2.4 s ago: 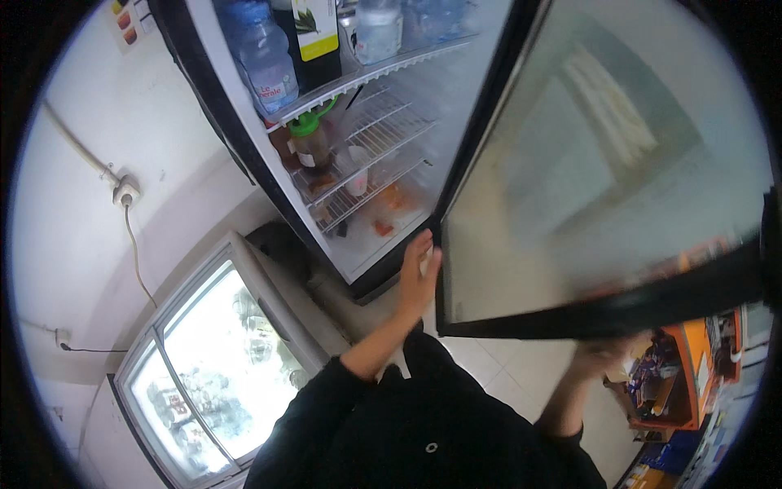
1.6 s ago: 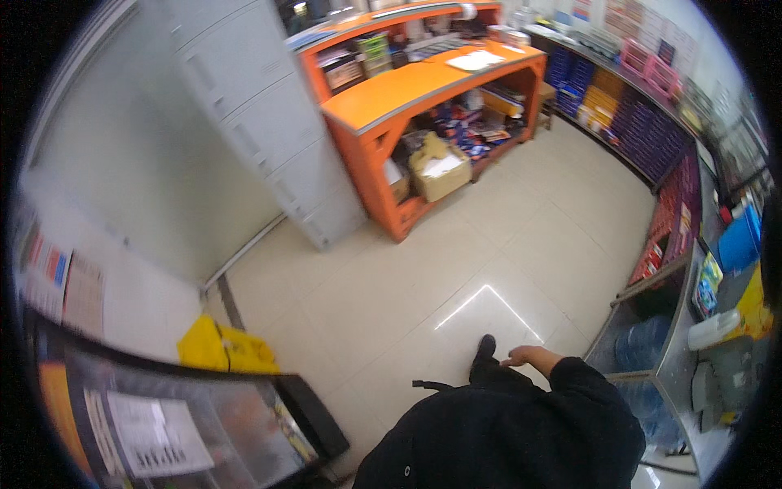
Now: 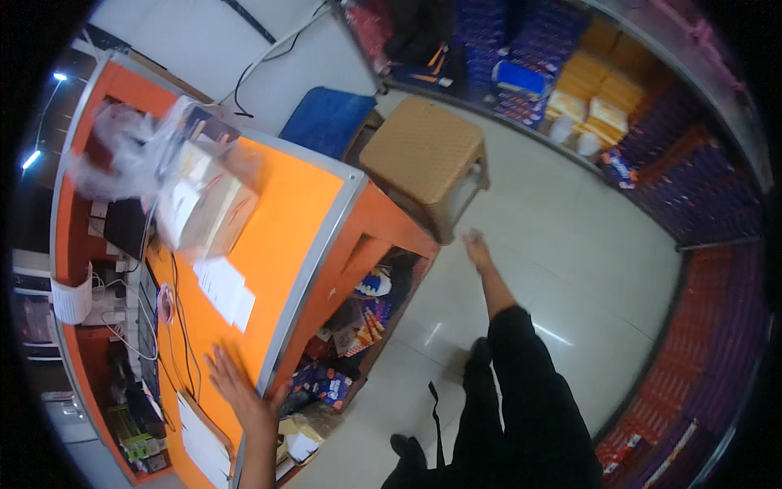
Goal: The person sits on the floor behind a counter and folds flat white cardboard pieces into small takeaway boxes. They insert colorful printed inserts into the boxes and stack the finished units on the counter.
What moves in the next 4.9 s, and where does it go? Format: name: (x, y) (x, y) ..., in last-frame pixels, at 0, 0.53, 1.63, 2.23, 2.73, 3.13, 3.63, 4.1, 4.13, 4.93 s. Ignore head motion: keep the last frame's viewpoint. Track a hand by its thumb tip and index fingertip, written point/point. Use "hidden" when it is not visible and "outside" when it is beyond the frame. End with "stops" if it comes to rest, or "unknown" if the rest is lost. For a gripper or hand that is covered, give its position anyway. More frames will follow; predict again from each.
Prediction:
tan woven plastic stool: (422, 153) (484, 198) (401, 467) (380, 448) (365, 432) stops
left hand: (282, 381)/(223, 346) (281, 382)/(227, 342) (280, 347)/(254, 319) (334, 413)/(324, 406) (343, 453)/(340, 450) (367, 459)/(359, 449) (277, 430)/(264, 428) (273, 394)/(233, 370) (273, 393)/(233, 369) (262, 383)/(228, 358)
right hand: (463, 236)/(474, 234) (508, 224)/(531, 224) (370, 423)/(360, 408) (387, 389)/(386, 374) (391, 393)/(393, 388) (393, 432)/(397, 428) (375, 413)/(375, 407) (374, 406)/(373, 400) (376, 404)/(373, 399) (376, 422)/(382, 418)

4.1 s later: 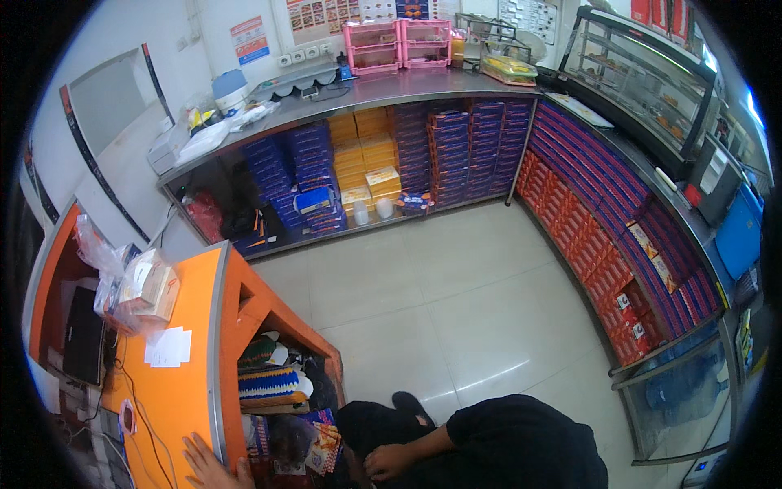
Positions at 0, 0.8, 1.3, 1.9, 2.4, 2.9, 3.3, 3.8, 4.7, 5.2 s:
right hand: (377, 476)/(372, 475) (383, 479)/(386, 474) (383, 480)/(384, 476) (386, 478)/(388, 472) (389, 461)/(390, 455) (389, 458)/(390, 451) (388, 458)/(389, 451) (392, 472)/(378, 467) outside outside

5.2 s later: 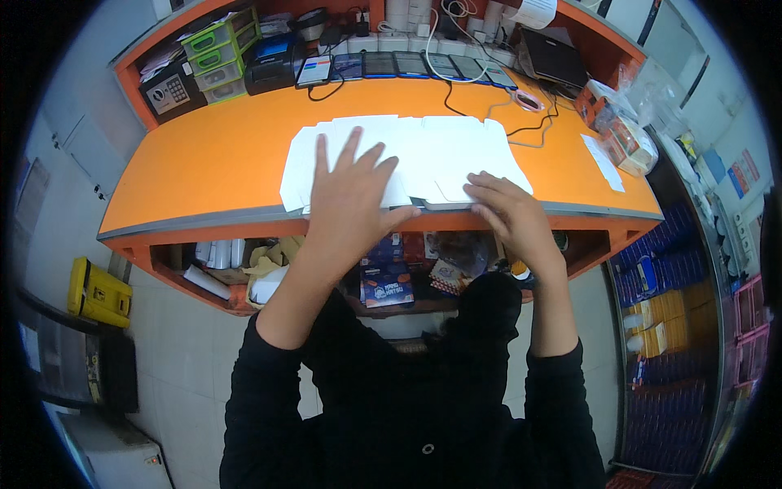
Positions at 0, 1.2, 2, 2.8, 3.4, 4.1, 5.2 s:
bunch of white box blanks with colorful printed backs: (409, 161) (400, 146) (400, 138) (408, 137) (399, 142) (397, 135) (404, 133)
left hand: (404, 211)/(389, 159) (447, 202)/(443, 192) (450, 198)/(446, 186) (452, 180)/(448, 174) (448, 185)/(445, 179) (457, 215)/(460, 202) (451, 192)/(443, 183)
right hand: (475, 213)/(472, 191) (493, 196)/(485, 183) (509, 176)/(497, 170) (485, 176)/(484, 166) (502, 183)/(494, 174) (502, 165)/(493, 157) (496, 162)/(489, 148)

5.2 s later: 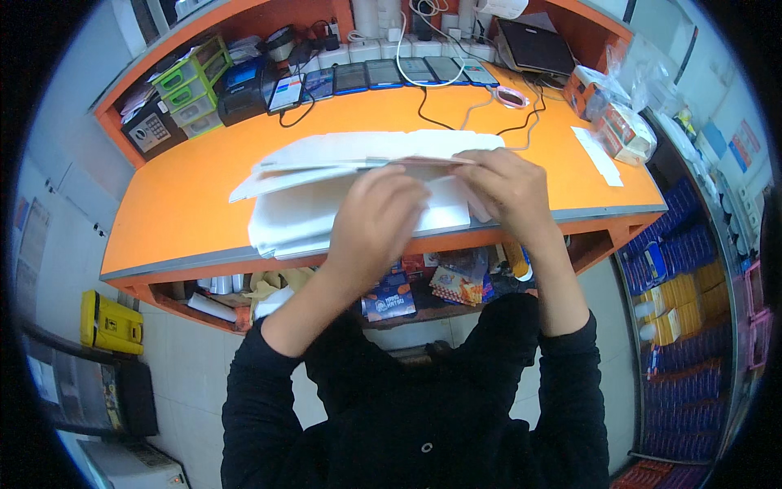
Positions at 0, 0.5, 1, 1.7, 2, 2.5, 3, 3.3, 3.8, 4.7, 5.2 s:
bunch of white box blanks with colorful printed backs: (373, 154) (362, 212) (357, 136) (365, 141) (359, 142) (390, 213) (391, 231) (388, 233) (368, 236) (370, 163) (264, 191)
left hand: (420, 220)/(411, 210) (264, 227)/(251, 201) (249, 167)/(220, 133) (248, 173)/(235, 151) (242, 178)/(224, 153) (276, 175)/(281, 141) (352, 222)/(368, 201) (368, 230)/(377, 199) (372, 235)/(372, 204) (275, 204)/(254, 171) (344, 151)/(320, 114)
right hand: (469, 178)/(459, 165) (491, 237)/(490, 202) (485, 112)/(498, 83) (488, 131)/(487, 117) (484, 137)/(484, 118) (482, 154)/(476, 148) (477, 169)/(487, 154) (470, 169)/(471, 147) (371, 167)/(380, 141) (559, 109)/(535, 69) (189, 350)/(134, 277)

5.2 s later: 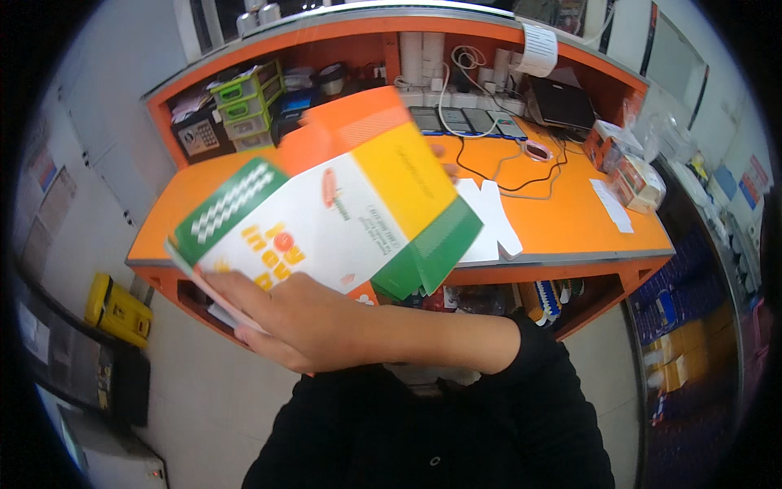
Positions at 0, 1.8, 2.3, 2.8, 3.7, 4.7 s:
bunch of white box blanks with colorful printed backs: (336, 208) (431, 240) (432, 242) (443, 234) (450, 238) (466, 180)
left hand: (399, 186)/(380, 152) (369, 230)/(373, 208) (414, 239)/(402, 213) (396, 201)/(405, 183) (491, 230)/(482, 193) (364, 106)/(373, 115)
right hand: (248, 330)/(210, 253) (409, 249)/(402, 227) (461, 196)/(444, 190) (482, 200)/(460, 177) (516, 194)/(503, 186) (526, 154)/(516, 129)

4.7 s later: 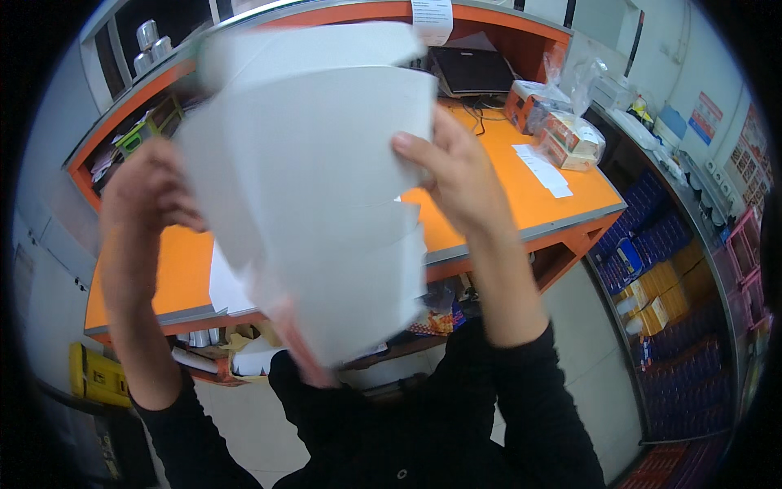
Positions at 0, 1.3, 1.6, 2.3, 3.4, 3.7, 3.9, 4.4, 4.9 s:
bunch of white box blanks with colorful printed backs: (324, 196) (324, 254) (331, 252) (332, 259) (356, 249) (344, 258) (330, 253) (331, 259) (334, 260)
left hand: (171, 165)/(208, 156) (261, 252)/(268, 238) (295, 241)/(304, 220) (292, 251)/(300, 225) (353, 212)/(342, 201) (359, 215)/(349, 204) (297, 164)/(297, 153) (227, 177)/(230, 160) (226, 177)/(224, 160)
right hand: (385, 147)/(381, 116) (314, 253)/(297, 234) (344, 212)/(329, 198) (371, 222)/(351, 211) (396, 204)/(379, 177) (408, 236)/(397, 224) (409, 241)/(396, 225) (413, 243)/(395, 224) (415, 244)/(396, 223)

